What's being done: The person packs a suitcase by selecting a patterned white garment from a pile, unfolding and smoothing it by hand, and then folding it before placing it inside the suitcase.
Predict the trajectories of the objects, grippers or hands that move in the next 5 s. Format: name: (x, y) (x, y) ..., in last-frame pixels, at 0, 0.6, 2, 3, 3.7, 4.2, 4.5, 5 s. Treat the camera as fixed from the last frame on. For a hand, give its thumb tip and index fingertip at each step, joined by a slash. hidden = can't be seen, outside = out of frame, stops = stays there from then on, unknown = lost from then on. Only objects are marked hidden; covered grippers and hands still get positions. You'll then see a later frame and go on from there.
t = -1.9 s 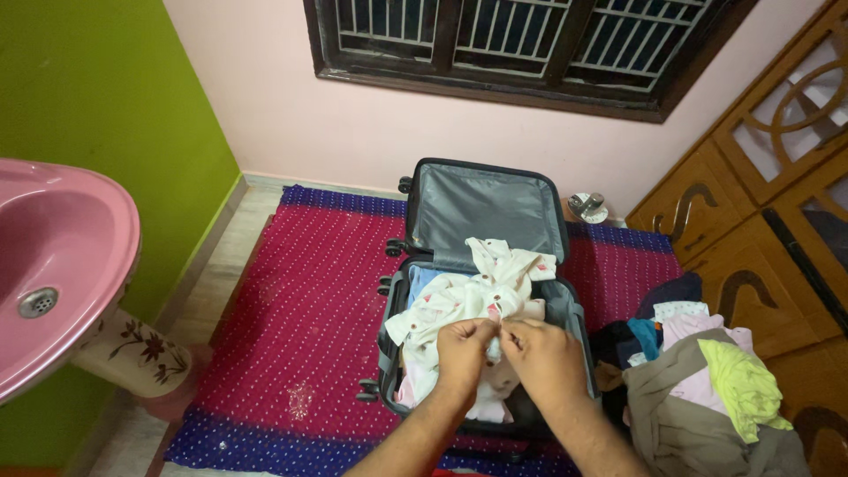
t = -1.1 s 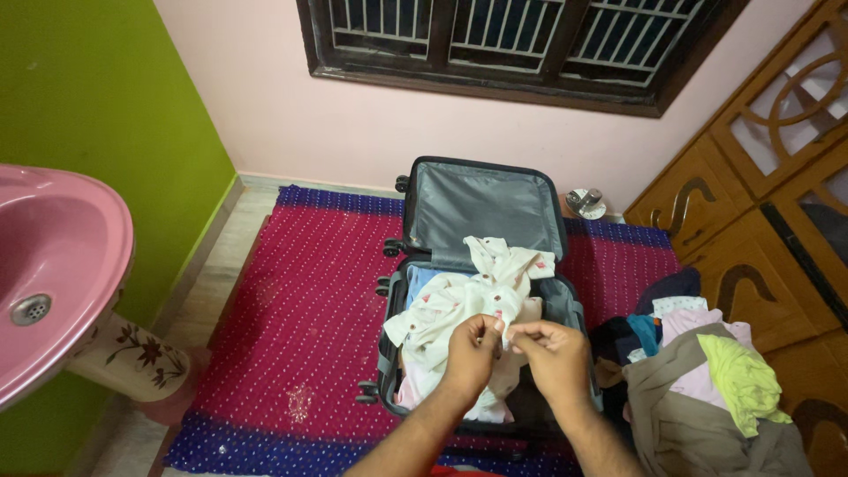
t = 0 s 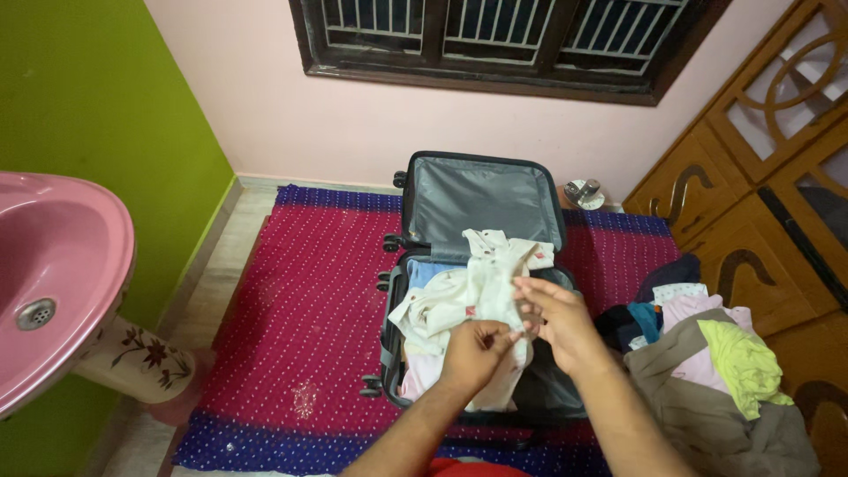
left hand: (517, 337)/(509, 345) (471, 313)/(480, 316) (508, 326)/(511, 333) (504, 322)/(508, 331) (499, 332)/(507, 341) (501, 326)/(504, 342) (500, 322)/(503, 334) (500, 316)/(505, 328)
right hand: (527, 292)/(517, 286) (498, 342)/(506, 327) (523, 326)/(531, 298) (514, 325)/(527, 304) (509, 333)/(522, 314) (504, 335)/(519, 324) (507, 335)/(512, 330) (508, 325)/(512, 319)

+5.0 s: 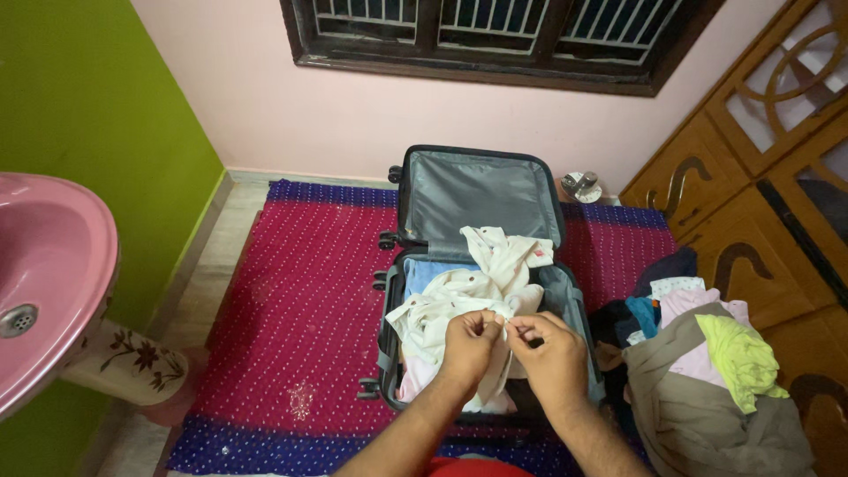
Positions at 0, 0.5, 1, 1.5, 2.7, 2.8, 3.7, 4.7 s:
white patterned button-up shirt: (477, 298) (479, 297) (481, 301) (483, 305) (505, 306) (507, 309) (541, 316) (559, 324)
left hand: (502, 317)/(507, 330) (505, 317)/(513, 323) (492, 305)/(502, 329) (510, 319)/(494, 306) (507, 318)/(489, 305) (517, 318)/(491, 293) (527, 306)/(538, 310) (536, 302)/(494, 286)
right hand: (510, 327)/(515, 321) (519, 321)/(515, 315) (524, 324)/(513, 323) (536, 375)/(533, 373) (571, 370)/(568, 367) (568, 350)/(558, 342) (569, 300)/(568, 291) (576, 313)/(569, 310)

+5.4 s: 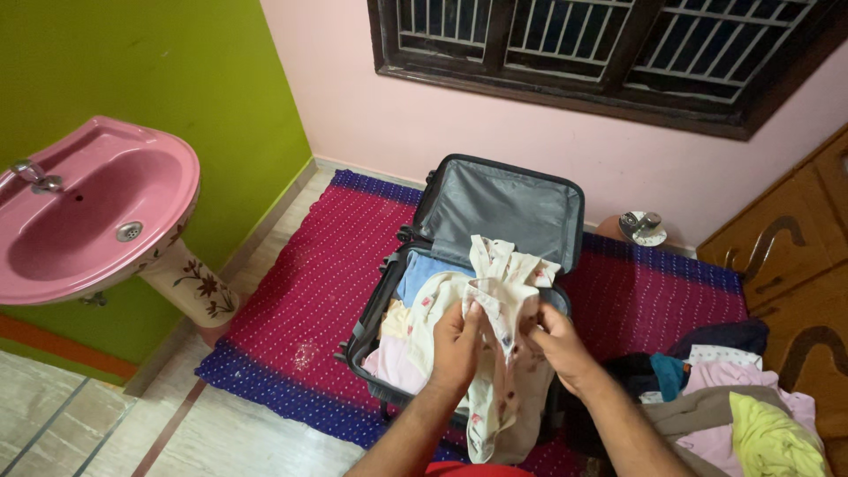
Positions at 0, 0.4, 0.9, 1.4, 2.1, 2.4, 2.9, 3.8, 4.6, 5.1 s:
white patterned button-up shirt: (498, 342) (510, 343) (508, 341) (496, 331) (521, 228) (501, 287) (476, 314) (486, 314) (504, 280) (519, 215)
left hand: (476, 305)/(488, 314) (470, 298)/(474, 309) (473, 280)/(476, 294) (454, 262)/(453, 283) (489, 83)/(484, 84) (466, 183)/(465, 210) (494, 215)/(489, 234) (498, 247)/(479, 228) (490, 282)/(485, 266) (463, 224)/(452, 229)
right hand: (526, 322)/(519, 303) (571, 282)/(561, 280) (562, 278)/(552, 271) (533, 278)/(535, 268) (604, 115)/(607, 98) (547, 209)/(550, 202) (498, 234)/(507, 227) (511, 224)/(509, 214) (569, 163)/(571, 151) (661, 88)/(664, 84)

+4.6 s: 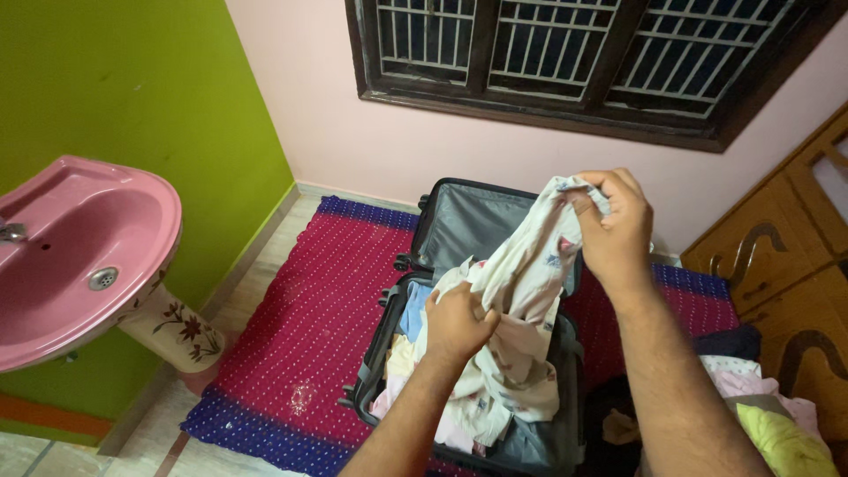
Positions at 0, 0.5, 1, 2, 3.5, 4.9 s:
white patterned button-up shirt: (510, 311) (523, 247) (526, 214) (567, 291) (605, 272) (627, 311)
left hand: (494, 312)/(487, 295) (463, 256)/(452, 260) (454, 190)/(458, 210) (489, 370)/(491, 362) (453, 276)/(452, 269) (419, 287)/(424, 284)
right hand: (570, 194)/(572, 183) (659, 124)/(661, 120) (721, 1)/(722, 10) (702, 135)/(688, 135) outside (805, 259)/(795, 249)

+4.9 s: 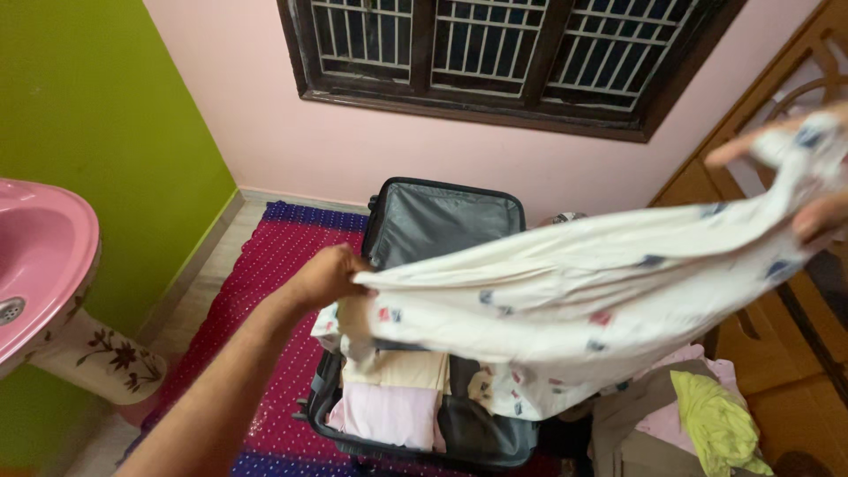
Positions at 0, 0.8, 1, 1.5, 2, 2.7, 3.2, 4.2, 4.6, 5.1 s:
white patterned button-up shirt: (570, 298) (497, 221) (485, 125) (469, 157) (437, 335) (432, 358) (431, 353) (446, 340) (434, 330) (440, 313)
left hand: (371, 290)/(375, 287) (350, 205)/(367, 206) (329, 86)/(339, 86) (298, 137)/(291, 145) (290, 366)/(292, 362) (298, 381)/(294, 366) (305, 342)/(291, 336) (452, 313)/(460, 277) (447, 455)/(461, 419) (453, 453)/(465, 424)
right hand: (719, 239)/(711, 230) (590, 128)/(585, 121) (630, 35)/(642, 4) (626, 168)/(599, 133) (533, 455)/(520, 436) outside outside outside outside (507, 423)/(488, 406)

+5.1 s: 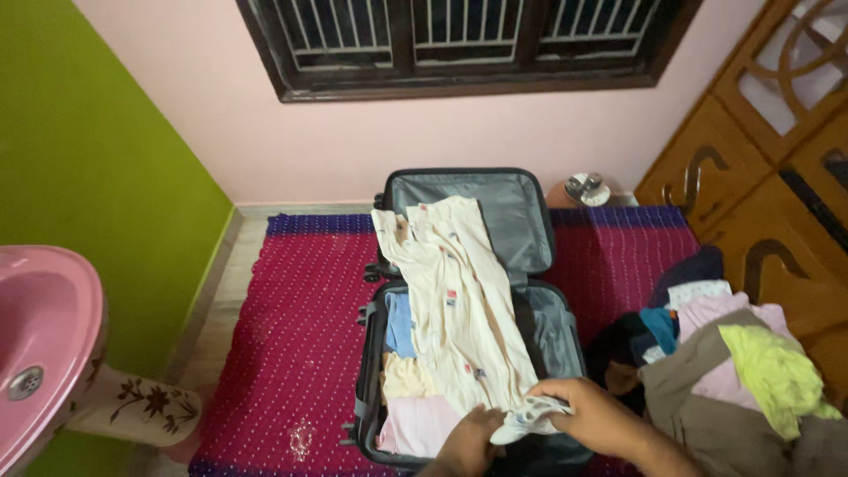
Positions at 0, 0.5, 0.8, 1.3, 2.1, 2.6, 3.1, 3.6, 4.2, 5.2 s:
white patterned button-up shirt: (461, 311) (458, 322) (458, 325) (463, 325) (461, 334) (460, 322) (455, 325) (459, 314) (458, 298) (466, 291)
left hand: (499, 453)/(507, 421) (483, 432)/(466, 408) (478, 439)/(466, 438) (483, 466)/(458, 418) (467, 465)/(480, 443) (482, 442)/(486, 424) unknown
right hand: (554, 421)/(531, 405) (499, 373)/(522, 321) (498, 438)/(473, 404) (507, 448)/(483, 421) (483, 371)/(482, 374) (425, 267)/(424, 260) (417, 251)/(424, 236) (409, 252)/(407, 247) (409, 262)/(407, 257) (452, 240)/(458, 219)

